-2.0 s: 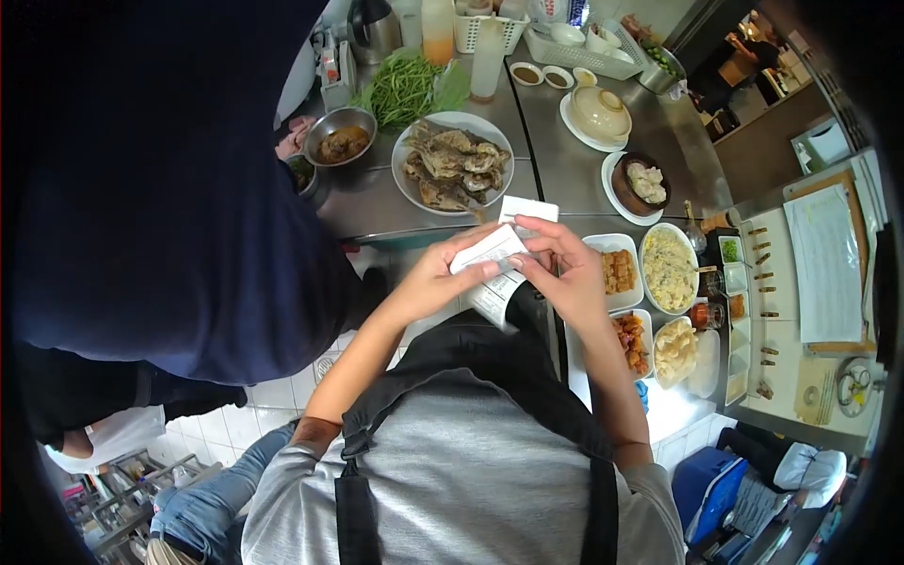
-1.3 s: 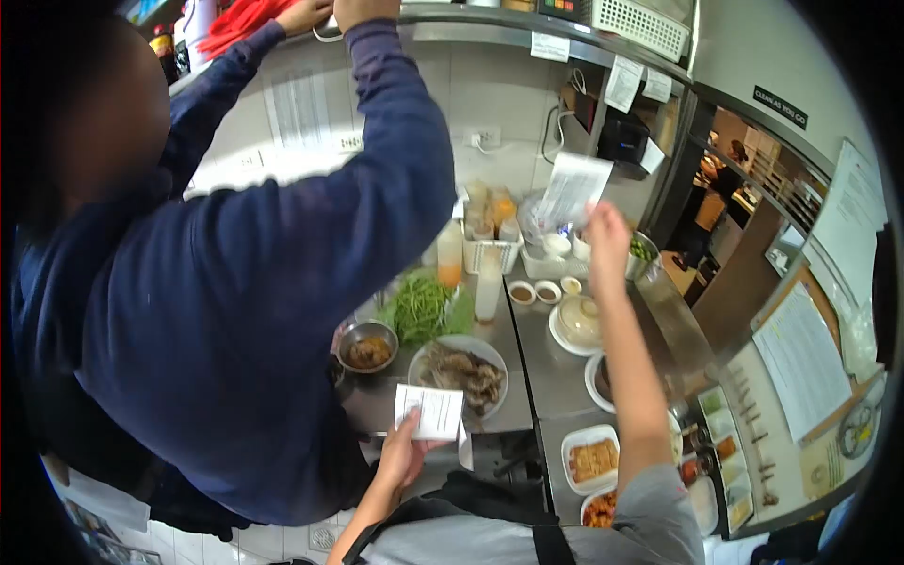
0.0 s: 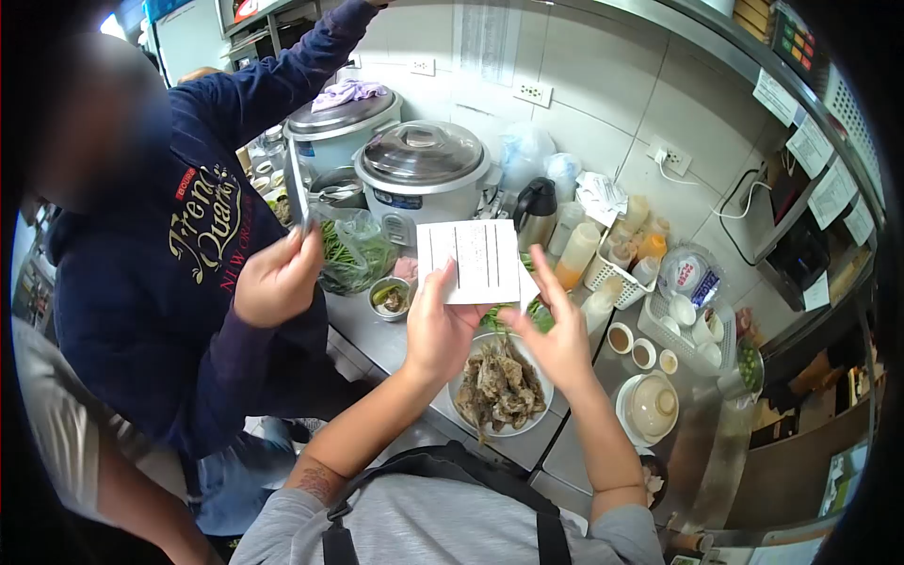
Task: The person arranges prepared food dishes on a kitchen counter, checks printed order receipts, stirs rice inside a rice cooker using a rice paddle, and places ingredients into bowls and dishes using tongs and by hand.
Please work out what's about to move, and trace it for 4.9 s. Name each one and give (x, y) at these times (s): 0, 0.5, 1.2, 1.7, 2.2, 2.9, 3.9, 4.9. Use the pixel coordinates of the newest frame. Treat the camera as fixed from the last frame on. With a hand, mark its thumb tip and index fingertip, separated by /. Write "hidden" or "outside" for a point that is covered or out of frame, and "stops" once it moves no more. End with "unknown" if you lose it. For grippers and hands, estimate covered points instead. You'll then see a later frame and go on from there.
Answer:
white printed order receipt: (468, 261) (590, 190) (641, 60) (720, 53) (726, 57) hidden hidden hidden
small white order receipt: hidden (433, 290) (401, 283) (323, 284) (270, 259) (141, 310) (97, 295) (100, 291)
left hand: (446, 262)/(469, 240) (424, 304)/(397, 260) (400, 295)/(396, 250) (301, 304)/(285, 276) (270, 288)/(259, 254) (169, 326)/(153, 304) (125, 346)/(122, 335) (112, 314)/(110, 303)
right hand: (496, 314)/(520, 267) (613, 203)/(603, 191) (661, 91)/(666, 95) (721, 65)/(735, 76) (739, 71)/(745, 68) (158, 279)/(154, 274) (129, 321)/(133, 332) (125, 305)/(124, 311)

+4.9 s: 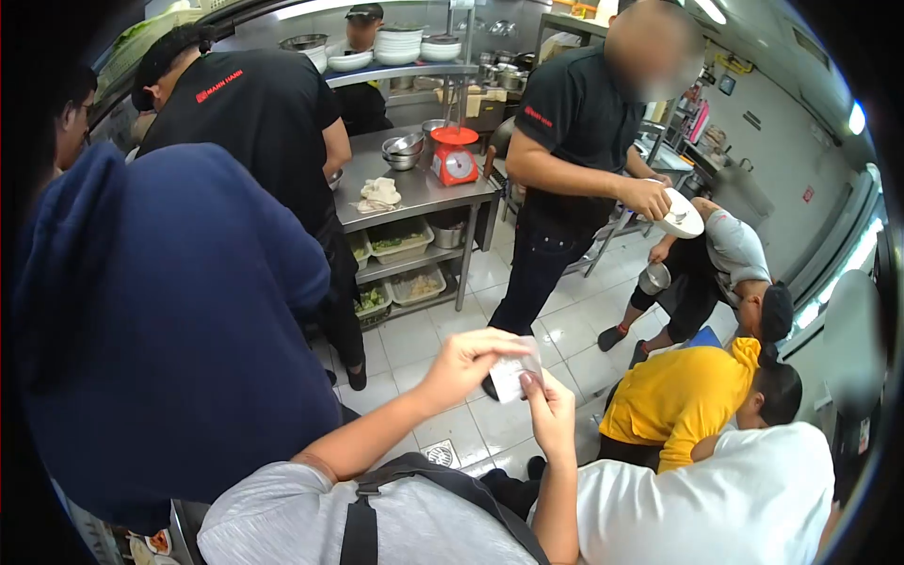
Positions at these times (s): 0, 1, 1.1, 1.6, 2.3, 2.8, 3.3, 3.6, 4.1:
small white order receipt: (514, 370) (419, 18) (421, 11) (417, 3) hidden hidden hidden hidden hidden
left hand: (502, 356)/(524, 351) (395, 222)/(398, 218) (381, 211)/(383, 208) (381, 201)/(378, 200) (323, 288)/(324, 282) (312, 522)/(302, 518) outside unknown
right hand: (526, 378)/(521, 368) (423, 27)/(426, 30) (422, 14)/(424, 17) (417, 65)/(413, 68) (308, 210)/(311, 218) (204, 465)/(216, 481) outside outside outside

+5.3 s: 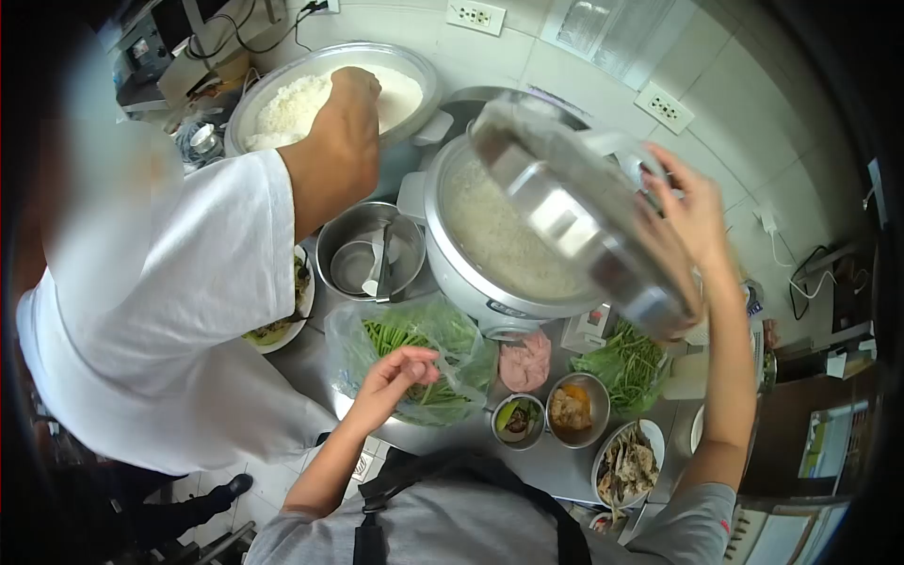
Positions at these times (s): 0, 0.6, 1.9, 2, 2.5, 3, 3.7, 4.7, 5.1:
steel rice cooker lid: (586, 215) (573, 126) stops
white plastic rice paddle: (374, 266) (374, 266) (365, 277) (384, 259) (450, 251) (500, 246) (460, 233) (517, 230) (501, 279)
left hand: (421, 366)/(434, 358) (378, 364)/(389, 355) (404, 368)/(407, 353) (410, 373)/(413, 357) (487, 280)/(432, 226) (457, 251)/(417, 203) (445, 237)/(424, 182) (445, 228)/(423, 181) (446, 226)/(415, 180)
right hand: (654, 176)/(647, 141) (590, 113)/(588, 100) (383, 312)/(382, 300) (406, 304)/(411, 283) (558, 243)/(557, 246) (528, 256)/(519, 253) (496, 222)/(482, 222) (542, 229)/(536, 225) (535, 263)/(515, 259)

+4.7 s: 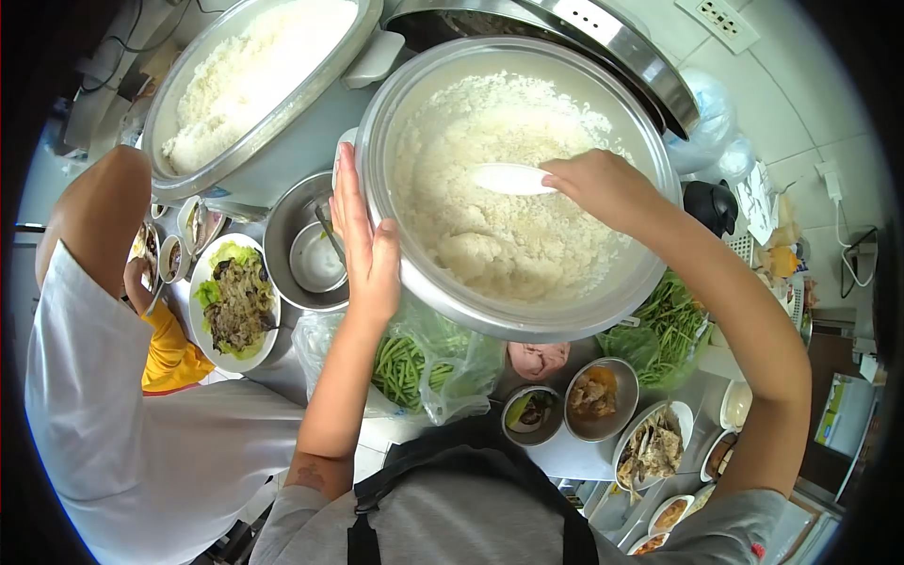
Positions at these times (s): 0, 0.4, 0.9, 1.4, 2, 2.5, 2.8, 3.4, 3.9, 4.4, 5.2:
white plastic rice paddle: (520, 179) (497, 257) (511, 222) (545, 251) (571, 256) (517, 269) (495, 263) (503, 259) (562, 251) (521, 231) (533, 247)
metal tongs: (331, 234) (331, 234) (331, 234) (331, 234) (331, 234) (331, 234) hidden hidden hidden hidden (314, 225)
left hand: (391, 220)/(346, 150) (393, 217)/(334, 152) (391, 216)/(334, 162) (409, 233)/(348, 172) (417, 239)/(369, 180) (410, 242)/(362, 188) (400, 247)/(355, 195) (416, 396)/(366, 358) (499, 459)/(499, 408) (512, 462)/(520, 411) (295, 403)/(281, 384)
right hand: (555, 185)/(547, 177) (545, 244)/(516, 238) (556, 201)/(520, 199) (600, 240)/(574, 234) (608, 268)/(608, 271) (562, 288)/(565, 291) (518, 271)/(528, 279) (526, 258)/(539, 273) (561, 240)/(561, 254) (553, 262)/(535, 212) (334, 277)/(339, 257)

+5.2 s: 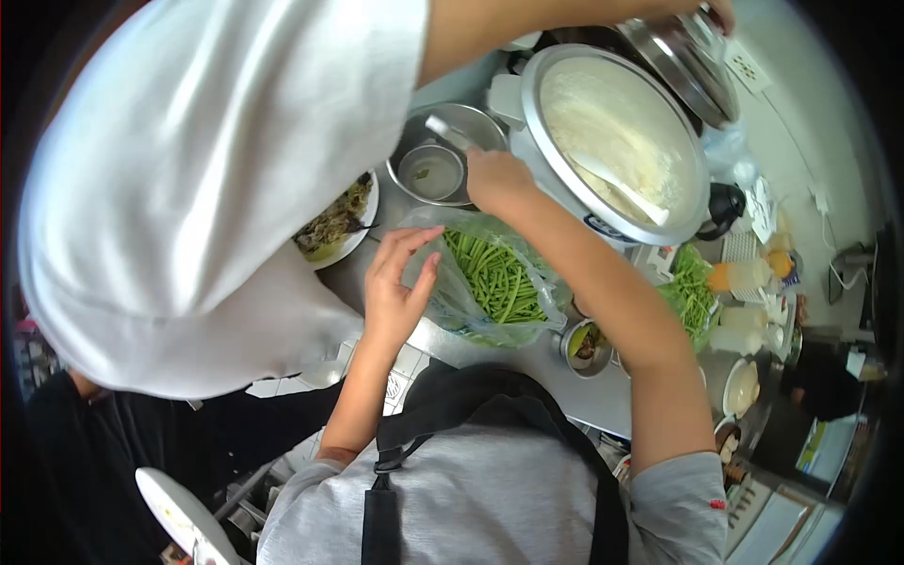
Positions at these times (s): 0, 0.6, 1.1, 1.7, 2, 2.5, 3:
metal tongs: (452, 136) (590, 327) (675, 398) (644, 379) (672, 394) (688, 383) (697, 382)
left hand: (435, 259)/(434, 231) (601, 332)/(608, 309) (602, 398)/(609, 371) (565, 379)/(569, 367) (664, 437)/(664, 426) (653, 341)/(657, 331) (618, 310)/(619, 298)
right hand: (475, 172)/(476, 162) (606, 387)/(601, 356) (658, 422)/(676, 404) (652, 404)/(661, 381) (675, 409)/(689, 388) (691, 396)/(697, 381) (700, 394)/(702, 380)

